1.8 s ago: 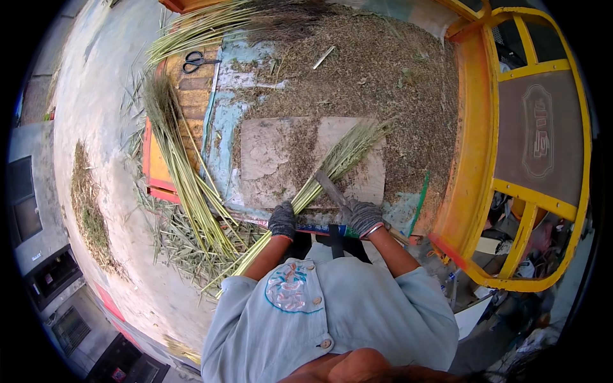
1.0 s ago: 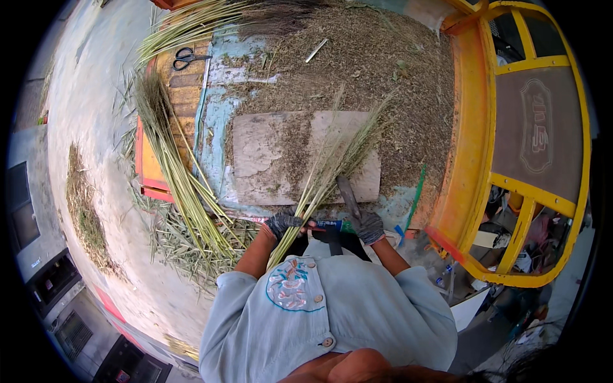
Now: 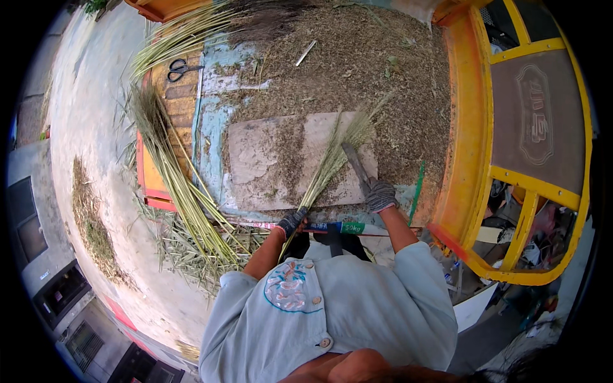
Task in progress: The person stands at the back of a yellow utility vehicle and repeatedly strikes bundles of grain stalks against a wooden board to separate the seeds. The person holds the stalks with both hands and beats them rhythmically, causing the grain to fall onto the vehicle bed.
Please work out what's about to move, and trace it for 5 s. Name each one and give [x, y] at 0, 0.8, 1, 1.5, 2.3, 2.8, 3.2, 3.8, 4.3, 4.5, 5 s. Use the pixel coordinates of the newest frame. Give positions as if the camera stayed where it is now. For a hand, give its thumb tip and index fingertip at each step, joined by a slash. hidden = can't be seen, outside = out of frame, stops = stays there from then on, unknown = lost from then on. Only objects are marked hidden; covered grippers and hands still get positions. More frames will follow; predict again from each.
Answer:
bundle of green grain stalks: [321, 178] [323, 180] [325, 180] [325, 178] [299, 205] [266, 203] [285, 187] [284, 181] [289, 175] [289, 183] [292, 167]
broad metal cleaver: [356, 166] [344, 179] [362, 163] [331, 190] [352, 145] [362, 138] [367, 146] stops
left hand: [306, 210]/[305, 219] [307, 211]/[296, 212] [307, 210]/[296, 210] [310, 214]/[302, 218] [281, 255]/[281, 255] [254, 276]/[258, 274] [271, 258]/[276, 252] [266, 239]/[279, 234] [276, 232]/[279, 230] [271, 234]/[277, 234] [272, 224]/[278, 221]
right hand: [358, 191]/[368, 189] [355, 202]/[364, 198] [366, 189]/[375, 188] [346, 210]/[353, 205] [357, 162]/[366, 162] [358, 161]/[367, 159] [346, 154]/[353, 142] [300, 184]/[300, 178] [296, 184]/[289, 179] [293, 196]/[286, 190] [312, 158]/[301, 152]

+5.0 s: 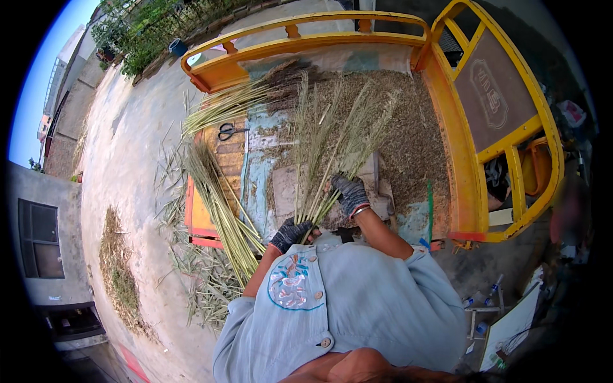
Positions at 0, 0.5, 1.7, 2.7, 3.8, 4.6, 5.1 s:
bundle of green grain stalks: [322, 182] [338, 184] [334, 185] [330, 204] [333, 198] [331, 200] [333, 206]
broad metal cleaver: [378, 173] [378, 173] [378, 173] [390, 167] [355, 189] [346, 194] [359, 208]
left hand: [309, 222]/[314, 223] [317, 221]/[333, 224] [326, 226]/[321, 230] [324, 223]/[322, 236] [324, 214]/[325, 230] [321, 217]/[322, 230] [318, 225]/[318, 241]
right hand: [335, 177]/[327, 176] [336, 178]/[325, 176] [338, 180]/[333, 176] [385, 179]/[401, 179] [364, 206]/[367, 202] [360, 203]/[365, 200] [359, 206]/[364, 203]

